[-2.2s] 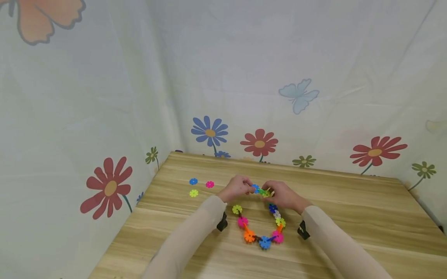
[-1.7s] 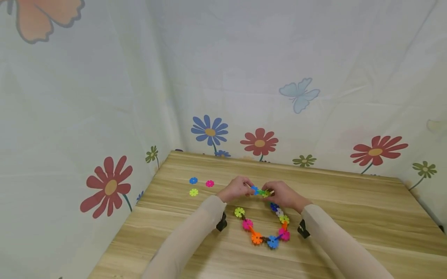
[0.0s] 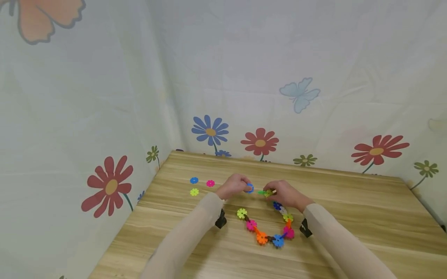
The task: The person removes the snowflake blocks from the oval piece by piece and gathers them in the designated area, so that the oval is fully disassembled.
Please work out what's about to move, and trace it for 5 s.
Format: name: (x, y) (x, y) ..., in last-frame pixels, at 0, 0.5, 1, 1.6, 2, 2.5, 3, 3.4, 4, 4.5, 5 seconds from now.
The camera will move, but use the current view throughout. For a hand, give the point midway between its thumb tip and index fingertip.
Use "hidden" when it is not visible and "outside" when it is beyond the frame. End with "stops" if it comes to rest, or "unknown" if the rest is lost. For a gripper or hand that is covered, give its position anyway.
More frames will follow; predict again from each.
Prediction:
light blue snowflake block: (250, 188) (242, 184) (233, 173) (227, 182) stops
left hand: (247, 186) (240, 183) (228, 172) (222, 180) (221, 181) (221, 178) (223, 181) (236, 187) (248, 192) stops

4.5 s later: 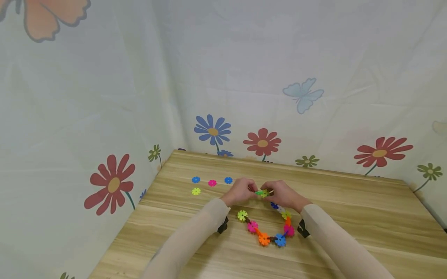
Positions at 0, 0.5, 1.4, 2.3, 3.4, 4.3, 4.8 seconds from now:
light green snowflake block: (258, 193) (259, 192) (258, 192) (259, 190) (246, 180) (239, 189) (241, 191)
left hand: (253, 193) (252, 192) (254, 192) (255, 191) (245, 181) (237, 189) (237, 188)

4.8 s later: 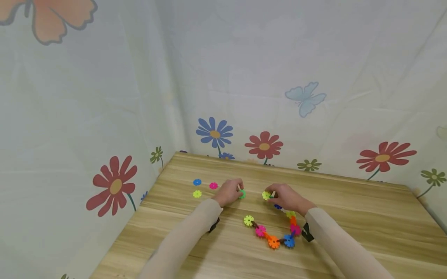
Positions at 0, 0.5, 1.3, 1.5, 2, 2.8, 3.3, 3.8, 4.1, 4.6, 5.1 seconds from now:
multicolored snowflake block chain: (289, 241) (289, 241) (289, 240) (289, 241) (290, 241) (290, 240) (289, 238) (292, 235) (292, 234) stops
left hand: (238, 191) (239, 191) (243, 192) (245, 194) (254, 197) (256, 198) (254, 198) (253, 198) (253, 199) (254, 197) (255, 196)

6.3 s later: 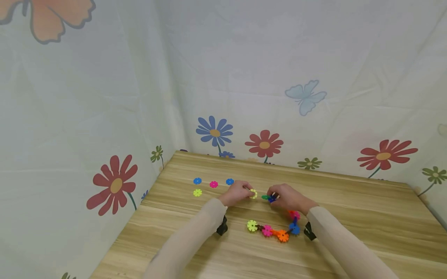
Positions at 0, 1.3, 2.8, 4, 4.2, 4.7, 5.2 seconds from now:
yellow snowflake block: (253, 194) (222, 192) hidden (213, 195) stops
left hand: (249, 192) (218, 190) (229, 187) (254, 196) stops

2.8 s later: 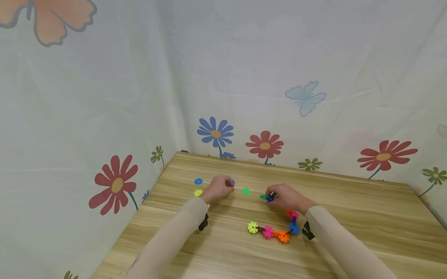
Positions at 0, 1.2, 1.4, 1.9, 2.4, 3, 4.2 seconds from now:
dark green snowflake block: (263, 197) (262, 197) (262, 197) (263, 198) (263, 197) (263, 197) (242, 185)
left hand: (229, 187) (255, 197) (255, 197) (255, 196) (256, 197) (259, 198) (240, 184)

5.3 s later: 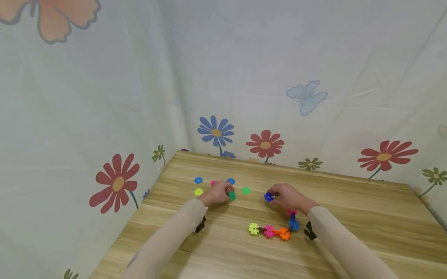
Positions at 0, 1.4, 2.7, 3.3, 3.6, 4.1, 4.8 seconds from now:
left hand: (228, 195) (236, 189) (256, 197) stops

